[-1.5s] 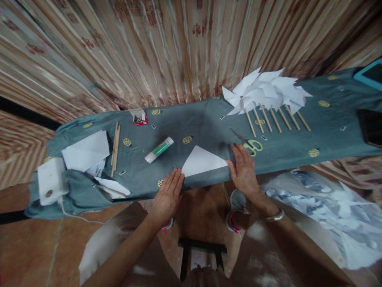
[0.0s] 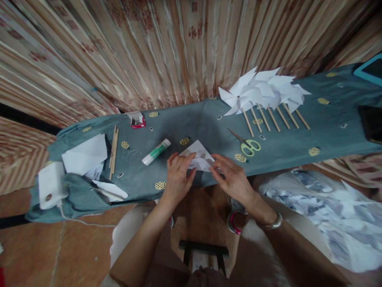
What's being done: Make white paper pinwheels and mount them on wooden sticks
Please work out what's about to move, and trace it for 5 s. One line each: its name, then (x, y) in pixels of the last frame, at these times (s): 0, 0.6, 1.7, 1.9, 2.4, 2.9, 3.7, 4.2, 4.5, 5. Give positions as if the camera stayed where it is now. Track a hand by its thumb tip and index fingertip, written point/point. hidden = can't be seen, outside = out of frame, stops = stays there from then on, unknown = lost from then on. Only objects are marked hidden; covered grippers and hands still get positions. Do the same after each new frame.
white square paper sheet: (198, 156) (205, 159) (198, 161) (196, 162) (193, 161) (194, 161) (195, 161) (195, 160) (197, 162) (195, 163)
left hand: (195, 167)/(197, 155) (193, 164)/(196, 167) (188, 174)/(191, 178) (185, 174)/(187, 169) (198, 182)/(202, 167) (205, 188)/(202, 167) (203, 187)/(201, 166) (200, 185)/(201, 167) (191, 188)/(194, 170) (173, 200)/(175, 182)
right hand: (212, 169)/(211, 169) (227, 168)/(220, 163) (213, 162)/(211, 165) (210, 158)/(210, 161) (205, 156)/(206, 158) (206, 156)/(207, 156) (206, 155)/(207, 156) (202, 166)/(209, 147) (213, 161)/(220, 145) (226, 155)/(224, 149)

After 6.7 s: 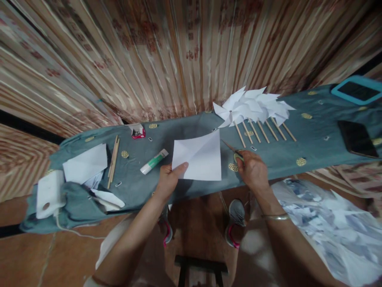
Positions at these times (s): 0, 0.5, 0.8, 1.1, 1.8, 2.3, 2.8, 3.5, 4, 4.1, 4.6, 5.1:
white square paper sheet: (198, 157) (187, 148) (170, 141) (177, 144) (167, 142) (175, 143) (177, 144) (176, 144) (180, 145) (180, 145) (183, 147) (185, 149)
green-handled scissors: (236, 154) (228, 161) (212, 171) (211, 165) (201, 176) (202, 180) (201, 180) (202, 181) (202, 179) stops
left hand: (189, 164)/(188, 164) (174, 153)/(173, 152) (160, 149)/(159, 148) (165, 152)/(165, 151) (156, 150)/(155, 149) (163, 153)/(162, 151) (164, 153)/(162, 152) (164, 154)/(163, 152) (168, 155)/(167, 153) (168, 155)/(166, 153) (170, 156)/(169, 154) (172, 157)/(172, 155)
right hand: (238, 159)/(237, 153) (230, 164)/(231, 161) (210, 172)/(205, 170) (209, 166)/(203, 163) (196, 181)/(193, 175) (198, 188)/(193, 182) (197, 189)/(193, 182) (197, 191)/(194, 183) (196, 190)/(193, 181) (196, 189)/(193, 181) (195, 189)/(195, 181) (196, 188)/(197, 179)

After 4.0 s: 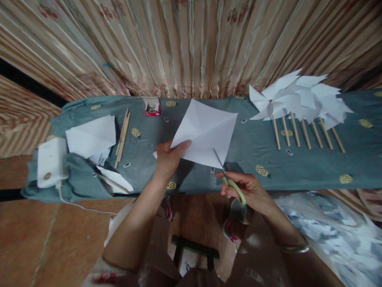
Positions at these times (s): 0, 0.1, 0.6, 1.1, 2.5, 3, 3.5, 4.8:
white square paper sheet: (206, 132) (205, 132) (209, 135) (211, 138) (213, 141) (214, 141) (200, 131) (225, 134)
green-handled scissors: (228, 179) (228, 179) (228, 178) (229, 177) (230, 177) (230, 177) (249, 182) (252, 148)
left hand: (191, 142)/(189, 139) (191, 142)/(189, 139) (194, 144)/(192, 141) (197, 145)/(195, 143) (200, 148)/(197, 146) (201, 148)/(198, 145) (190, 139)/(187, 137) (236, 149)/(228, 142)
right hand: (222, 190)/(215, 178) (222, 190)/(216, 178) (221, 189)/(217, 178) (222, 188)/(219, 175) (222, 186)/(221, 176) (222, 187)/(220, 175) (248, 193)/(238, 183) (237, 147)/(243, 143)

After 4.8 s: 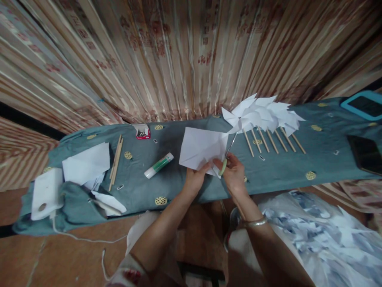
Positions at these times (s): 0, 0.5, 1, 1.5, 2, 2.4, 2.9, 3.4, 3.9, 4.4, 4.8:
white square paper sheet: (204, 151) (190, 141) (180, 138) (184, 141) (185, 141) (184, 141) (187, 142) (188, 142) (191, 145) (194, 147) (195, 148)
green-handled scissors: (226, 159) (214, 166) (205, 184) (204, 185) (205, 186) (204, 184) (205, 183) (206, 182) stops
left hand: (213, 162)/(207, 157) (195, 151)/(189, 147) (185, 148)/(181, 147) (189, 153)/(184, 150) (189, 154)/(185, 150) (189, 153)/(183, 146) (191, 154)/(186, 146) (191, 156)/(186, 146) (194, 158)/(188, 148) (197, 160)/(191, 152) (198, 161)/(193, 154)
right hand: (213, 161)/(220, 156) (204, 167)/(206, 166) (198, 192)/(196, 189) (197, 194)/(196, 192) (198, 194)/(197, 192) (198, 195)/(198, 190) (198, 193)/(199, 189) (198, 191)/(199, 188) (199, 190)/(200, 187) (199, 190)/(202, 187) (200, 188)/(203, 187)

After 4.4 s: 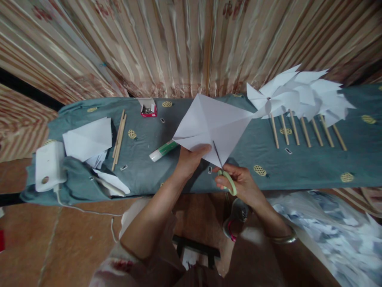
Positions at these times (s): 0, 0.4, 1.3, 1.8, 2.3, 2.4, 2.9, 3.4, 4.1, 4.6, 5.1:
white square paper sheet: (210, 130) (212, 130) (213, 133) (213, 135) (202, 129) (204, 129) (226, 153) (232, 138) (198, 122) (200, 123) (201, 124)
green-handled scissors: (223, 171) (224, 171) (226, 170) (226, 172) (236, 176) (244, 172) (267, 164) (270, 152) (234, 168) (228, 181) (227, 180)
left hand: (212, 146)/(204, 136) (213, 147)/(207, 138) (217, 150)/(208, 143) (216, 150)/(209, 142) (206, 143)/(197, 131) (206, 145)/(197, 132) (212, 162)/(213, 161) (215, 150)/(218, 149) (185, 127)/(187, 123) (187, 127)/(189, 123) (188, 129)/(191, 126)
right hand: (212, 181)/(213, 177) (214, 180)/(216, 178) (215, 177)/(217, 178) (214, 180)/(217, 178) (225, 185)/(225, 178) (235, 179)/(234, 173) (251, 162)/(253, 151) (249, 152)/(253, 147) (231, 170)/(219, 167) (224, 189)/(213, 184) (221, 191)/(214, 183)

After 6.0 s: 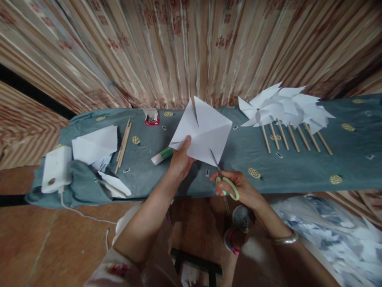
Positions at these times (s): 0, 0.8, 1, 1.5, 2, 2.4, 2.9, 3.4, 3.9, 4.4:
white square paper sheet: (202, 132) (204, 134) (204, 134) (206, 137) (207, 138) (208, 139) (207, 139) (203, 137) (205, 142) (214, 163)
green-handled scissors: (222, 177) (221, 176) (222, 176) (222, 175) (223, 174) (223, 174) (222, 173) (221, 175) (258, 157) (245, 159)
left hand: (191, 135)/(193, 134) (194, 137)/(194, 137) (195, 137)/(194, 135) (196, 140)/(196, 136) (199, 140)/(197, 136) (199, 141)/(198, 137) (198, 141)/(198, 137) (194, 138)/(195, 135) (194, 141)/(192, 137) (203, 150)/(205, 150)
right hand: (214, 187)/(211, 182) (214, 185)/(213, 183) (214, 183)/(214, 182) (214, 182)/(214, 182) (214, 182)/(214, 182) (214, 182)/(216, 183) (213, 182)/(215, 183) (217, 182)/(214, 184) (243, 161)/(242, 157) (231, 167)/(235, 157)

